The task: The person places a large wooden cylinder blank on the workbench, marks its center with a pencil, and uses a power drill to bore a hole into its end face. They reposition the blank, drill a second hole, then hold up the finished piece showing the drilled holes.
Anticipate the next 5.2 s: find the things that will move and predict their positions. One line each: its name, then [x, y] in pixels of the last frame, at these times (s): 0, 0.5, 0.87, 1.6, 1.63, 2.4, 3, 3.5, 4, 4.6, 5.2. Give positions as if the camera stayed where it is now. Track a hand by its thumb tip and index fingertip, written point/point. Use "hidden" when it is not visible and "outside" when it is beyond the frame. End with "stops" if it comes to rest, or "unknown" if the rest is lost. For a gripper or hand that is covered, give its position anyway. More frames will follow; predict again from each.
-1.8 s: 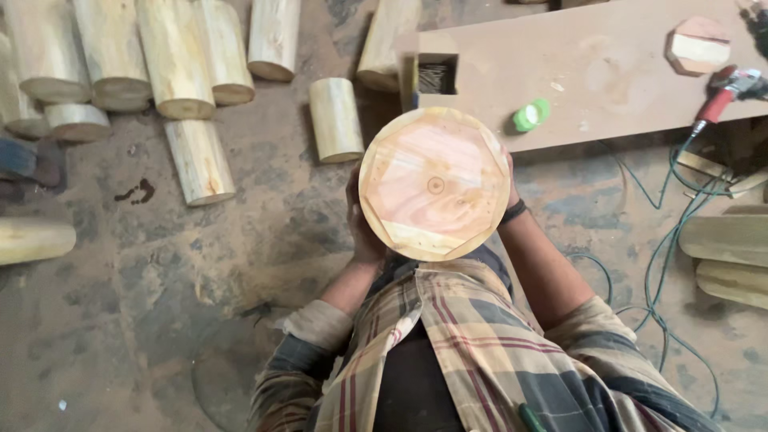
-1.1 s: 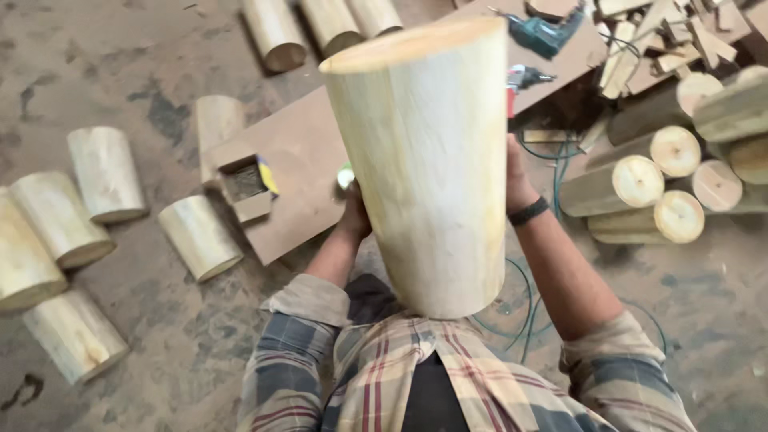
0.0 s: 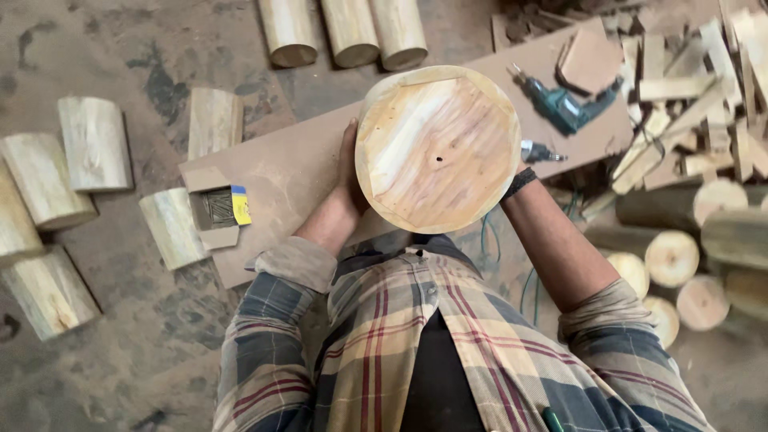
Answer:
large wooden cylinder: [438, 151] [445, 136] [425, 152] [416, 149] [418, 149] [402, 146] [403, 150] [400, 154] [399, 157] [400, 147] [402, 150]
left hand: [353, 121]/[402, 117] [374, 132]/[376, 111] [404, 146]/[388, 125] [417, 162]/[389, 124] [416, 166]/[390, 126] [407, 180]/[398, 152] [405, 188]/[398, 156] [396, 185]/[396, 159] [394, 192]/[396, 164] [396, 192]/[391, 161] [392, 188]/[388, 162]
right hand: [475, 93]/[443, 93] [475, 92]/[441, 101] [460, 106]/[441, 111] [433, 157]/[417, 111] [434, 154]/[416, 114] [400, 139]/[426, 97] [400, 149]/[406, 106] [401, 147]/[405, 108] [396, 175]/[389, 133] [411, 175]/[400, 146] [406, 173]/[400, 147]

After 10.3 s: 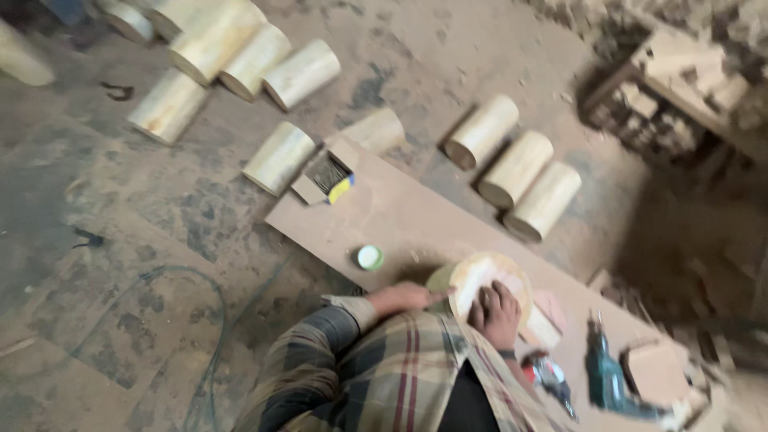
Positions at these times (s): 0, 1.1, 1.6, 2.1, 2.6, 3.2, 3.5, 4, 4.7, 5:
large wooden cylinder: [482, 290] [483, 292] [492, 309] [484, 321] [517, 335] [508, 334] [505, 326] [499, 310] [498, 326] [496, 335]
left hand: [438, 308]/[463, 288] [445, 317]/[464, 274] [448, 328]/[467, 295] [438, 349]/[462, 313] [474, 361]/[512, 329] [458, 360]/[499, 326] [452, 350]/[486, 314] [448, 333]/[474, 296] [445, 342]/[473, 311] [447, 346]/[478, 319]
right hand: [475, 302]/[486, 287] [499, 296]/[521, 284] [508, 317]/[534, 307] [501, 343]/[521, 333] [531, 362]/[549, 355] [526, 361]/[542, 351] [525, 348]/[541, 337] [519, 333]/[537, 320] [513, 347]/[533, 337] [504, 356]/[525, 349]

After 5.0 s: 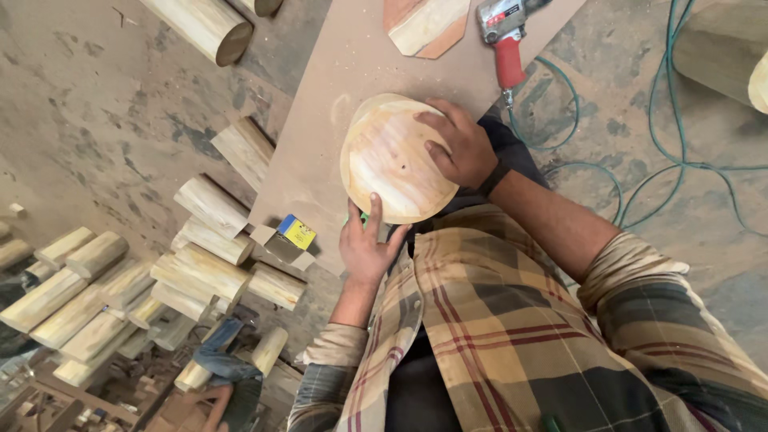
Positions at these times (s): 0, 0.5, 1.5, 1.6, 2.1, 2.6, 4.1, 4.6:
large wooden cylinder: [400, 158] [413, 142] [378, 160] [376, 155] [358, 175] [345, 175] [382, 152] [379, 154]
left hand: [409, 226]/[375, 192] [424, 215]/[393, 179] [386, 224]/[343, 209] [366, 233]/[347, 224] [330, 186]/[326, 185] unknown
right hand: [429, 145]/[421, 116] [451, 131]/[445, 101] [377, 156]/[353, 147] [377, 167]/[363, 151] [356, 183]/[337, 157] [333, 185]/[318, 158] [388, 175]/[381, 144] [382, 174]/[374, 146]

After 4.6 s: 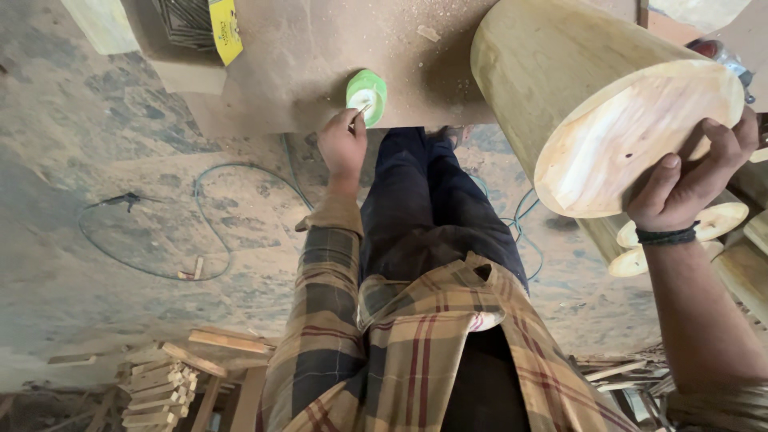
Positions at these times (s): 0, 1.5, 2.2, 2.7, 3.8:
large wooden cylinder: [598, 102] [570, 103] [567, 88] stops
silver and red impact driver: [720, 60] [720, 60] [720, 60] [698, 69] outside
long metal screw: [361, 110] [374, 131] [562, 166] [510, 143] [561, 127]
left hand: [362, 108]/[359, 104] [380, 122]/[388, 126] [566, 156]/[567, 147] [499, 154]/[498, 142] [566, 130]/[565, 117]
right hand: [671, 156]/[704, 122] [620, 116]/[648, 82] [638, 157]/[641, 150] [636, 76]/[660, 65] [698, 231]/[726, 210]

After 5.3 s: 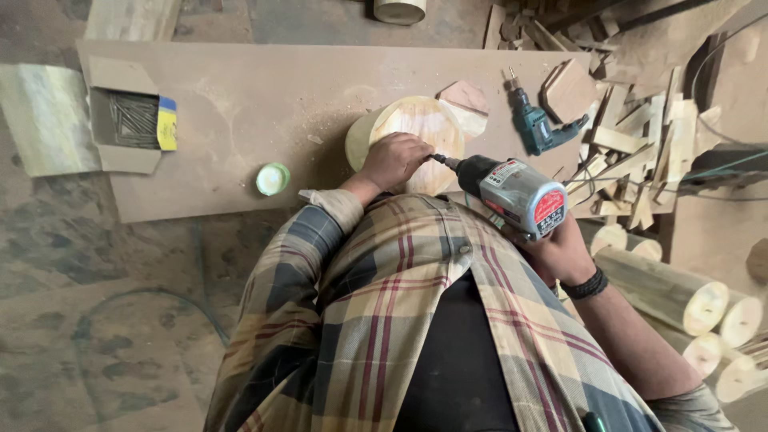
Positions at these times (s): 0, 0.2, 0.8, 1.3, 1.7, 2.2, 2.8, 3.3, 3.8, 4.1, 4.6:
silver and red impact driver: [516, 194] [520, 188] [513, 174] [521, 160] [522, 158] [521, 152] [523, 163] [516, 152] [518, 171] [531, 205] [511, 219]
left hand: [431, 155]/[431, 150] [432, 155]/[433, 151] [430, 152]/[435, 148] [433, 148]/[435, 146] [436, 149]/[435, 145] [435, 150]/[435, 146] [515, 198]/[536, 129] [502, 176]/[517, 126] [501, 196]/[515, 131] [518, 226]/[526, 151] [513, 183]/[524, 161]
right hand: [518, 236]/[521, 197] [517, 231]/[518, 193] [518, 214]/[510, 194] [510, 198]/[505, 184] [510, 197]/[508, 181] [509, 193]/[507, 177] [505, 193]/[503, 185] [494, 189]/[501, 188] [519, 205]/[509, 190] [537, 233]/[525, 205] [548, 246]/[527, 216]

